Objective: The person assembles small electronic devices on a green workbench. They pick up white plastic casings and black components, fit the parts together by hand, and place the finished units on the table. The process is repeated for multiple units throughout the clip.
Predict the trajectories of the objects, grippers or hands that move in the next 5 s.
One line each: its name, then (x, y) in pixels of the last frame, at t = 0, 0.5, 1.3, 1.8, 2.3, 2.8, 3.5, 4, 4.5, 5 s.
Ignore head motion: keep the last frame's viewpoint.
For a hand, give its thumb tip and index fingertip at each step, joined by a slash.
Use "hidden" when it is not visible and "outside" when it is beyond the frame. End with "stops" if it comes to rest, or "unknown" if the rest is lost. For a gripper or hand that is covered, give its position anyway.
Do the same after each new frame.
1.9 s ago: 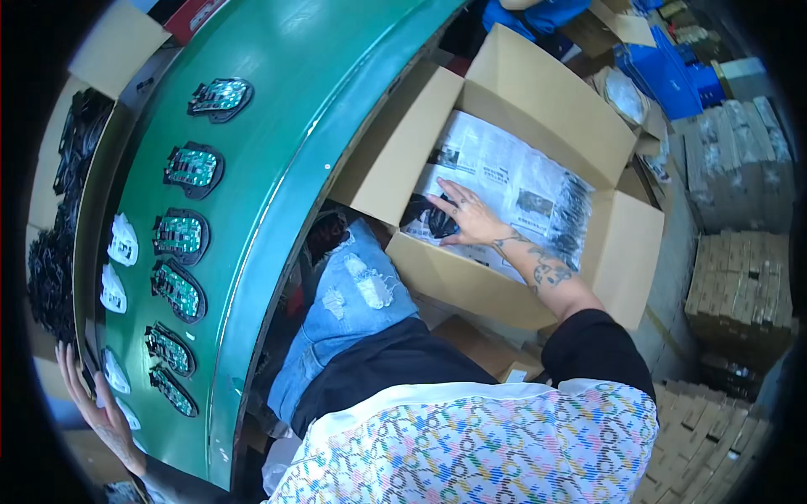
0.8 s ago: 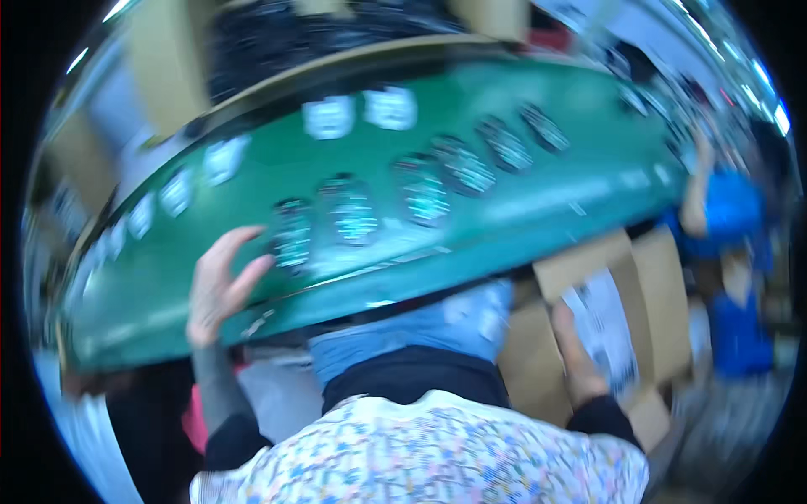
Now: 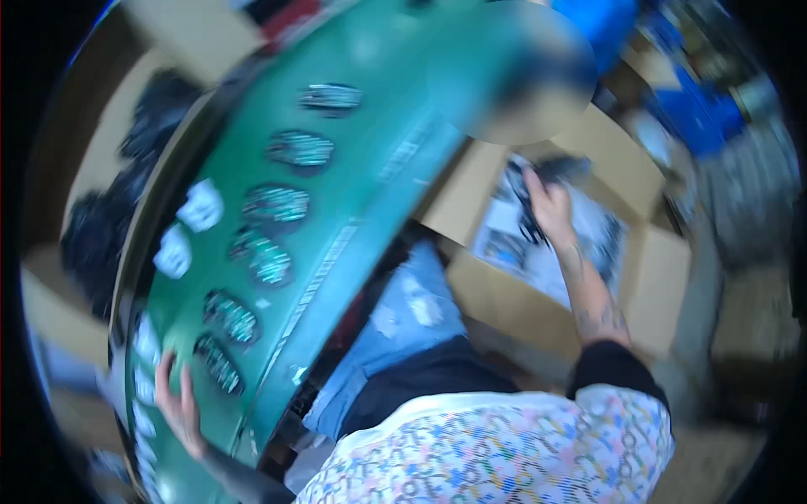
handful of black plastic parts: (540, 192) (385, 145) (127, 134) hidden hidden hidden hidden hidden hidden hidden
white mouse shell with black top: (200, 205) (200, 205) (176, 266) (167, 299) (190, 303) (191, 307) (187, 328) (188, 319) (188, 314) (190, 302)
white mouse shell with black top: (173, 252) (173, 252) (151, 308) (158, 309) stops
small black button piece: hidden hidden hidden hidden (118, 228) (165, 323) (174, 339) (172, 334) (165, 336) (167, 328)
curved black side panel: hidden hidden hidden hidden hidden hidden hidden (170, 113) (172, 303) (190, 319)
left hand: (182, 371)/(171, 356) (192, 328)/(174, 323) (177, 333)/(159, 327) (149, 332)/(144, 322) (171, 327)/(164, 319) (182, 331)/(161, 325) (190, 339)/(162, 328) (178, 335)/(160, 322) (165, 344)/(161, 326) (169, 336)/(161, 325)
right hand: (527, 169)/(519, 181) (131, 89)/(142, 74) (170, 284)/(153, 282) (118, 277)/(121, 268) (116, 239)/(119, 227) (168, 317)/(157, 313) (183, 330)/(170, 318) (169, 116)/(174, 98) (181, 307)/(172, 295) (193, 317)/(170, 295)

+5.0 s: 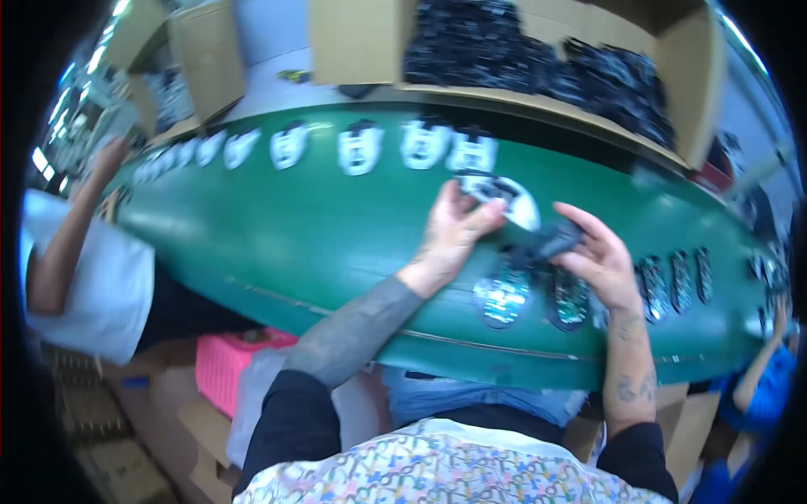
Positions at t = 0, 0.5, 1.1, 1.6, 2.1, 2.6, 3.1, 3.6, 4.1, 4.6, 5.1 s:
white mouse shell with black top: (499, 199) (498, 198) (495, 217) (507, 233) (513, 224) (534, 223) (534, 173) (475, 157) (414, 156) (502, 191) (511, 204)
white mouse shell with black top: (425, 142) (425, 142) (425, 142) (425, 142) (425, 142) (425, 142) (399, 143) (370, 145) (323, 150) (365, 151) (360, 157)
small black button piece: (494, 193) (478, 197) hidden hidden hidden hidden hidden hidden hidden hidden hidden
curved black side panel: (550, 243) (560, 196) (526, 231) (504, 245) (513, 231) (537, 239) (537, 191) (479, 174) (417, 171) (510, 208) (517, 223)
left hand: (495, 203)/(484, 178) (489, 208)/(473, 185) (471, 222)/(465, 194) (483, 244)/(465, 201) (461, 199)/(472, 190) (503, 229)/(496, 185) (502, 184)/(504, 143) (441, 174)/(444, 131) (385, 172)/(383, 131) (486, 209)/(481, 163) (371, 141)/(345, 115)
right hand: (564, 255)/(561, 206) (562, 223)/(559, 209) (517, 253)/(517, 236) (507, 259)/(511, 220) (592, 196)/(586, 173) (750, 367)/(741, 344) (729, 305)/(732, 316) (723, 305)/(726, 312) (731, 307)/(728, 313) (726, 316)/(729, 320) (601, 267)/(598, 241)

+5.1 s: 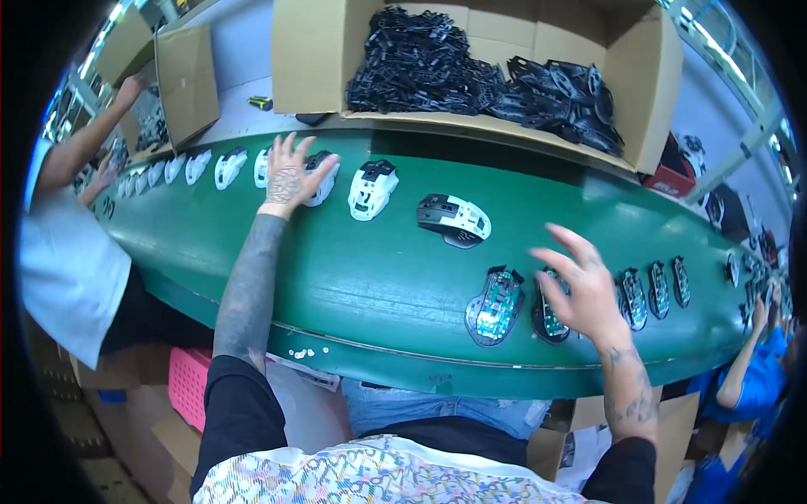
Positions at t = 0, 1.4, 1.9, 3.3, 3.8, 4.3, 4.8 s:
white mouse shell with black top: (372, 189) (337, 156) (329, 166) stops
white mouse shell with black top: (320, 178) (287, 168) (273, 164) (311, 166) (311, 166) (311, 166) (301, 165)
white mouse shell with black top: hidden (271, 173) hidden hidden (294, 157) stops
curved black side panel: hidden hidden hidden hidden (636, 231) (636, 231) (490, 238)
left hand: (332, 163)/(310, 138) (245, 175)/(237, 152) (263, 168)/(258, 141) (420, 267)/(431, 224) (423, 265)/(435, 221) (436, 265)/(446, 223) (413, 210)/(408, 181)
right hand: (546, 276)/(540, 250) (288, 197)/(315, 151) (382, 189)/(407, 137) (643, 244)/(651, 243) (659, 259)/(658, 269) (643, 209)/(658, 217) (484, 214)/(485, 199)

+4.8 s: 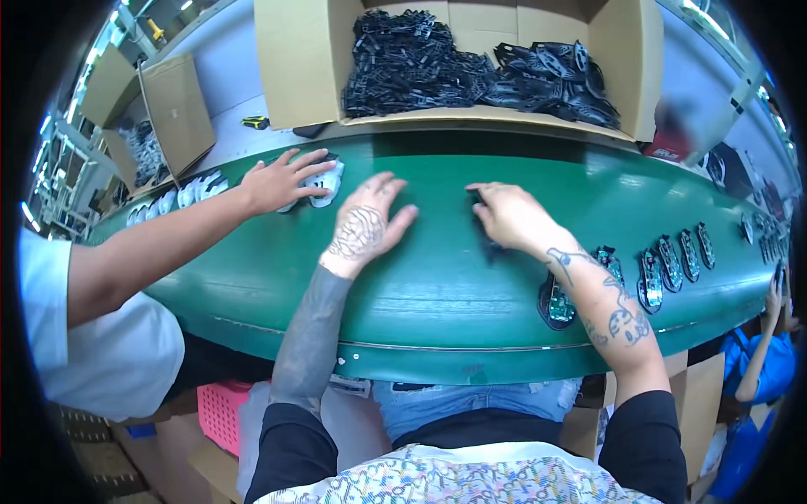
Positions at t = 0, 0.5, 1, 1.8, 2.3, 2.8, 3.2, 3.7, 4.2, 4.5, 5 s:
white mouse shell with black top: (324, 183) (336, 178) (365, 190) (497, 225) (486, 232) (479, 231) (478, 232) (487, 236) (514, 256) (505, 250) (496, 254)
white mouse shell with black top: (297, 188) (287, 188) (360, 179) stops
curved black side panel: (487, 227) (493, 227) (500, 241) (531, 233) (509, 231) (505, 235) (499, 238) (500, 246) (522, 278) (517, 273) (507, 276)
left hand: (410, 211)/(401, 185) (352, 191)/(319, 169) (326, 197)/(356, 162) (453, 213)/(477, 194) (491, 280)/(485, 211) (487, 276)/(476, 211) (492, 283)/(474, 213) (469, 280)/(451, 207) (477, 314)/(470, 222) (486, 301)/(470, 228) (483, 302)/(468, 234)
right hand: (479, 205)/(477, 189) (487, 237)/(487, 223) (496, 241)/(494, 201) (546, 212)/(535, 179) (520, 230)/(518, 191) (521, 222)/(517, 188) (512, 225)/(510, 194) (515, 227)/(506, 193) (525, 282)/(503, 217) (515, 285)/(499, 217) (508, 281)/(493, 223)

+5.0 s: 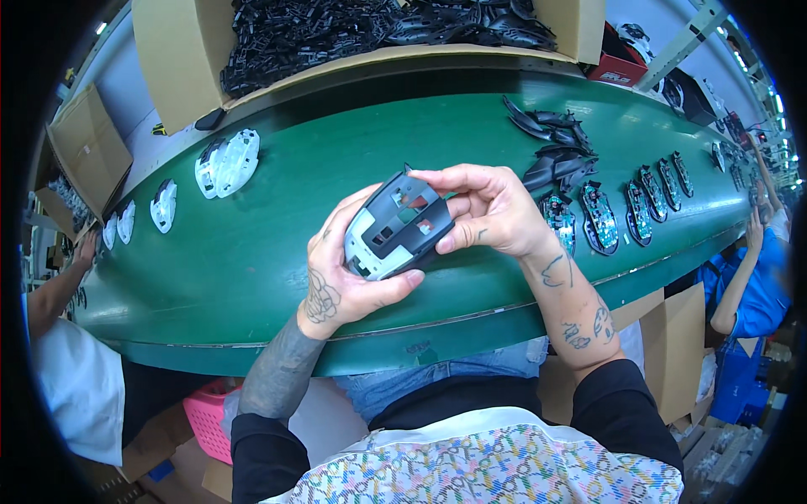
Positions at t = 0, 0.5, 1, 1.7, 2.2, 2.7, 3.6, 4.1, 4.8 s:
white mouse shell with black top: (396, 227) (390, 241) (371, 233) (443, 226) (629, 114) (626, 120) (641, 128) stops
curved black side panel: (426, 251) (419, 267) (394, 262) (449, 259) (626, 123) (628, 126) (634, 133) stops
curved black side panel: (402, 237) (402, 237) (402, 237) (402, 237) (402, 237) (402, 237) (402, 237) (402, 237) (400, 263)
pile of black side panels: (555, 147) (555, 147) (555, 147) (555, 147) (555, 147) (555, 147) (555, 147) (445, 192) (418, 220)
left hand: (415, 276)/(385, 194) (412, 278)/(387, 190) (407, 278)/(370, 178) (383, 278)/(370, 184) (381, 215)/(361, 181) (407, 261)/(388, 197) (402, 256)/(377, 181) (401, 254)/(379, 178) (396, 210)/(405, 179)
right hand: (442, 247)/(412, 175) (433, 278)/(408, 170) (443, 244)/(421, 138) (441, 241)/(420, 162) (627, 125)/(652, 115) (620, 138)/(615, 119) (475, 153)/(464, 142) (460, 201)/(459, 162) (429, 214)/(438, 155)

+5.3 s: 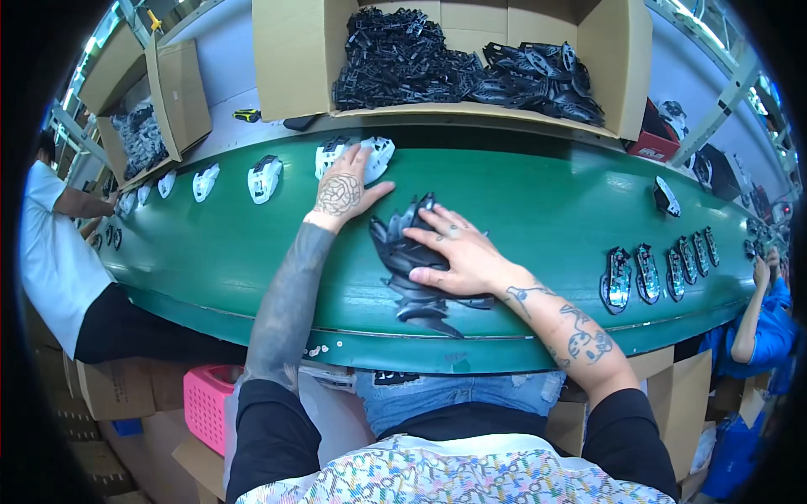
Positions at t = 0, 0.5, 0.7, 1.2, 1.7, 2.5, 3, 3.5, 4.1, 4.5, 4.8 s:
white mouse shell with black top: (371, 159) (357, 180) (387, 179) (414, 186) (407, 190) (434, 212) (428, 222) (427, 215) (422, 217) (423, 221) (435, 238)
pile of black side panels: (416, 262) (453, 299) stops
curved black side panel: hidden (473, 257) (477, 255) (507, 240) (508, 227) (456, 244) (455, 250) (458, 241) (456, 242) (454, 240) (455, 268)
left hand: (384, 181)/(367, 152) (332, 177)/(347, 164) (391, 198)/(394, 162) (402, 188)/(418, 166) (395, 194)/(420, 172) (448, 278)/(452, 222) (449, 279)/(445, 211) (445, 272)/(437, 209) (437, 274)/(425, 210) (432, 275)/(406, 193) (429, 296)/(421, 210)
right hand: (415, 278)/(411, 233) (475, 257)/(465, 234) (492, 263)/(483, 245) (513, 240)/(506, 230) (512, 238)/(507, 210) (463, 258)/(456, 226) (462, 264)/(452, 233) (463, 249)/(463, 216) (460, 250)/(457, 222) (460, 244)/(470, 185) (473, 258)/(464, 199)

